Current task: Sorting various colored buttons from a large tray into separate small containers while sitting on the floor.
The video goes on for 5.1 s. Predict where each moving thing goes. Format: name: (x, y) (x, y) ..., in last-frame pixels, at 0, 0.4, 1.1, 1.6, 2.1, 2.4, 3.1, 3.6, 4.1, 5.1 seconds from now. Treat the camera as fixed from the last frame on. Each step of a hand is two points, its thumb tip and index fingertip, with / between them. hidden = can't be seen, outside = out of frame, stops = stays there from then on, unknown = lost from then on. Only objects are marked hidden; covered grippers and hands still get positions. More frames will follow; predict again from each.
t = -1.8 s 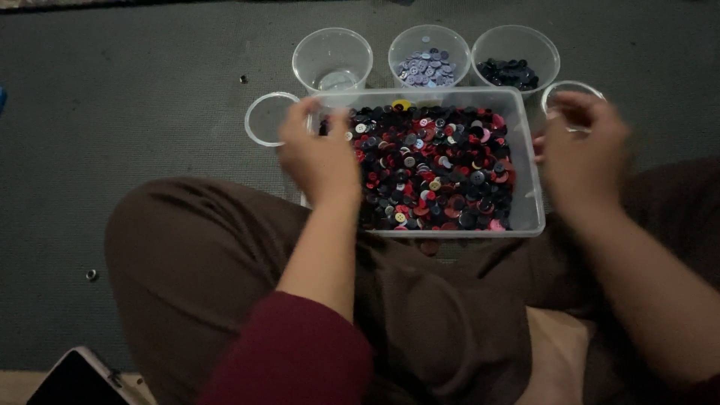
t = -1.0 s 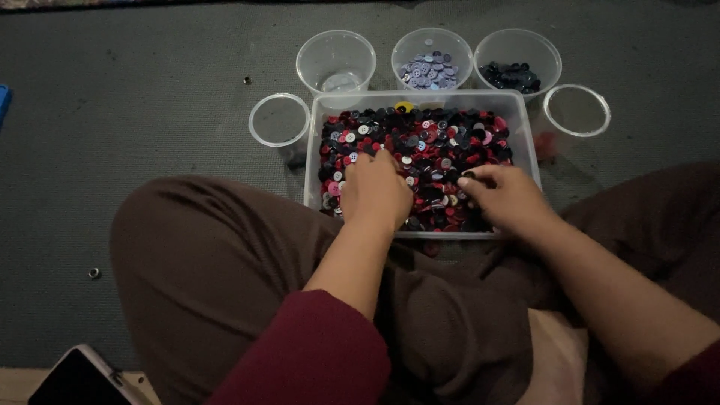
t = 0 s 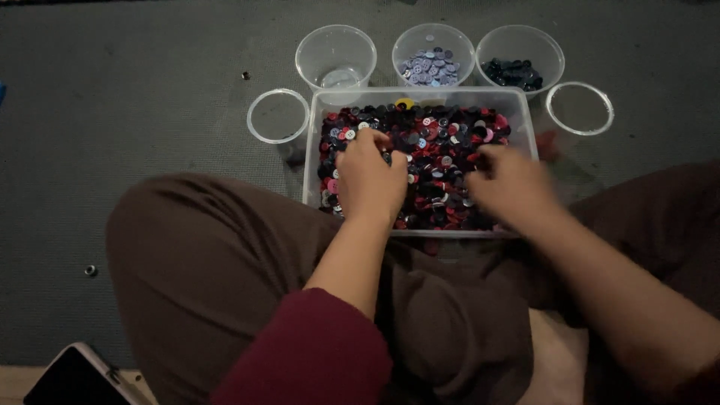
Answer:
dark red button: hidden hidden hidden hidden (467, 188) (476, 169) (597, 81) hidden hidden hidden
left hand: (394, 158)/(383, 150) (395, 167)/(346, 152) (441, 181)/(410, 147) (400, 158)/(404, 143) (402, 163)/(399, 153) (423, 174)/(422, 163) (333, 94)/(333, 92) (425, 159)/(422, 145) (437, 189)/(441, 175) (434, 170)/(427, 165)
right hand: (473, 181)/(475, 158) (445, 186)/(442, 162) (424, 182)/(440, 161) (488, 164)/(483, 149) (469, 200)/(476, 188) (485, 179)/(487, 173) (607, 86)/(621, 81) (475, 184)/(476, 171) (468, 206)/(472, 195) (469, 203)/(474, 194)

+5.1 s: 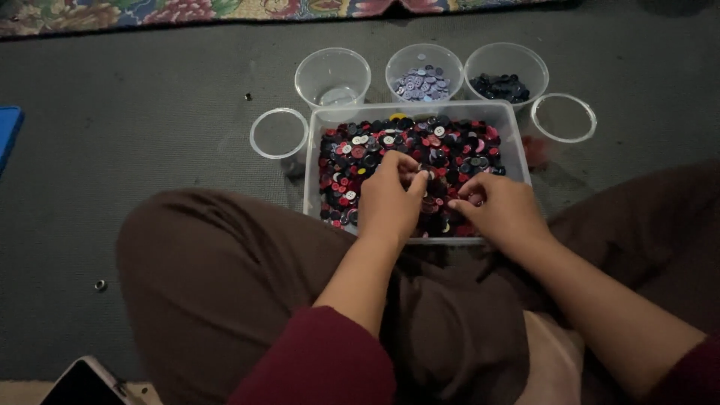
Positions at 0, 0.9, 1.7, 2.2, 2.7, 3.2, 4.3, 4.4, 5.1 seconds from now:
black button: (425, 170) (374, 159) hidden hidden hidden hidden hidden hidden hidden
left hand: (423, 178)/(416, 174) (386, 159)/(379, 143) (395, 220)/(389, 215) (389, 203)/(372, 193) (376, 190)/(376, 192) (356, 173)/(352, 166) (283, 138)/(275, 130) (315, 147)/(315, 141) (347, 193)/(347, 190)
right hand: (459, 209)/(464, 201) (465, 191)/(468, 185) (347, 138)/(350, 132) (395, 160)/(392, 153) (348, 104)/(356, 83) (379, 162)/(376, 146) (379, 169)/(383, 164) (368, 150)/(372, 148) (417, 191)/(414, 182)

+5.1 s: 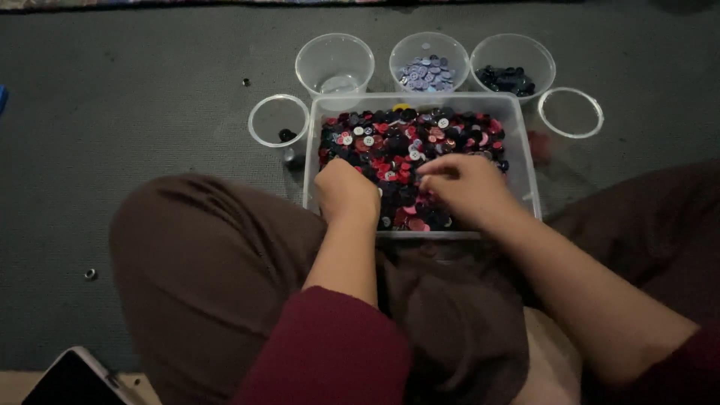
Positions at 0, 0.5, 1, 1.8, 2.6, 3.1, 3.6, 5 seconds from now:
left hand: (351, 186)/(350, 182) (369, 177)/(357, 177) (346, 137)/(342, 139) (425, 205)/(429, 197) (424, 200)/(419, 202) (409, 182)/(410, 180) (269, 101)/(265, 109) (397, 159)/(391, 149)
right hand: (423, 185)/(419, 175) (431, 201)/(422, 190) (440, 196)/(439, 189) (466, 203)/(458, 201) (471, 183)/(469, 173) (448, 189)/(451, 179) (310, 91)/(311, 73) (421, 151)/(438, 138)

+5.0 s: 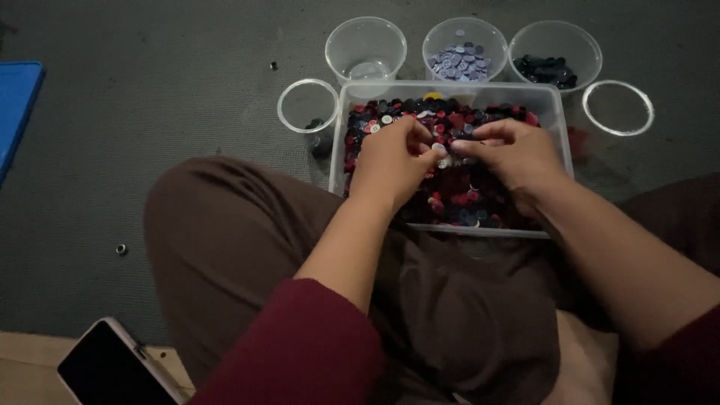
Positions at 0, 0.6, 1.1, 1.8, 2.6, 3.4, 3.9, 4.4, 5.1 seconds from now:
left hand: (436, 157)/(429, 146) (434, 186)/(434, 170) (435, 199)/(443, 186) (386, 149)/(382, 145) (429, 139)/(426, 132) (371, 154)/(372, 157) (368, 156)/(371, 153) (329, 98)/(319, 83) (431, 160)/(429, 148)
right hand: (460, 149)/(478, 136) (487, 176)/(485, 161) (494, 215)/(487, 206) (506, 172)/(506, 156) (451, 147)/(449, 133) (425, 196)/(417, 183) (397, 205)/(391, 197) (410, 189)/(419, 186) (450, 163)/(454, 151)

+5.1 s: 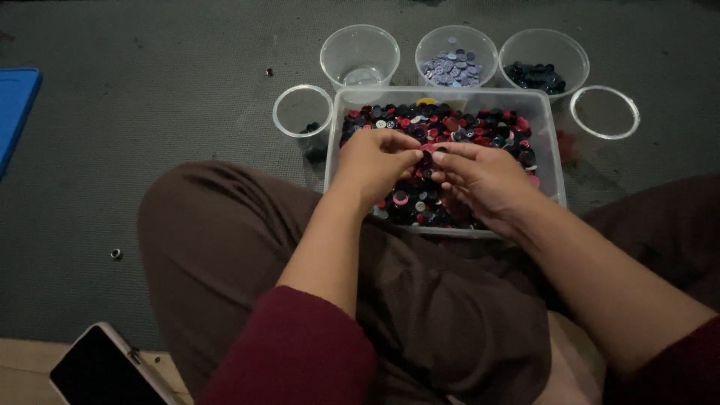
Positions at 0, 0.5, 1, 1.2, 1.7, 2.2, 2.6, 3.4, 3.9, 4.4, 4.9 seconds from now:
left hand: (417, 159)/(415, 147) (308, 104)/(286, 89) (359, 172)/(360, 172) (361, 171)/(363, 172) (363, 177)/(361, 180) (394, 167)/(396, 149) (339, 94)/(335, 92) (369, 185)/(367, 183) (374, 169)/(378, 181) (295, 83)/(265, 85) (365, 175)/(361, 177)
right hand: (435, 161)/(440, 150) (432, 191)/(436, 189) (457, 214)/(463, 222) (483, 195)/(487, 202) (447, 185)/(447, 182) (428, 174)/(427, 166) (412, 163)/(404, 154) (475, 161)/(467, 153) (489, 167)/(481, 158) (472, 186)/(471, 174) (490, 220)/(512, 218)

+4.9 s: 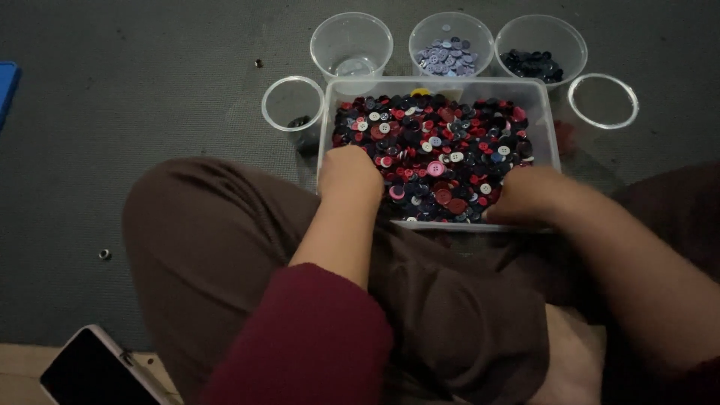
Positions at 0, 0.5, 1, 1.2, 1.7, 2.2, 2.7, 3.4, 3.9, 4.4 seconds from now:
left hand: (361, 170)/(356, 172) (424, 190)/(417, 181) (376, 141)/(375, 133) (396, 160)/(393, 158) (407, 168)/(409, 170) (442, 176)/(444, 164) (308, 92)/(298, 82) (371, 114)/(358, 104) (376, 107)/(371, 106) (297, 83)/(274, 70)
right hand: (489, 215)/(511, 213) (440, 180)/(450, 176) (491, 157)/(492, 149) (484, 158)/(493, 167) (462, 211)/(457, 199) (458, 178)/(461, 167) (466, 179)/(463, 167) (458, 180)/(451, 167) (478, 149)/(473, 126) (436, 202)/(405, 200)

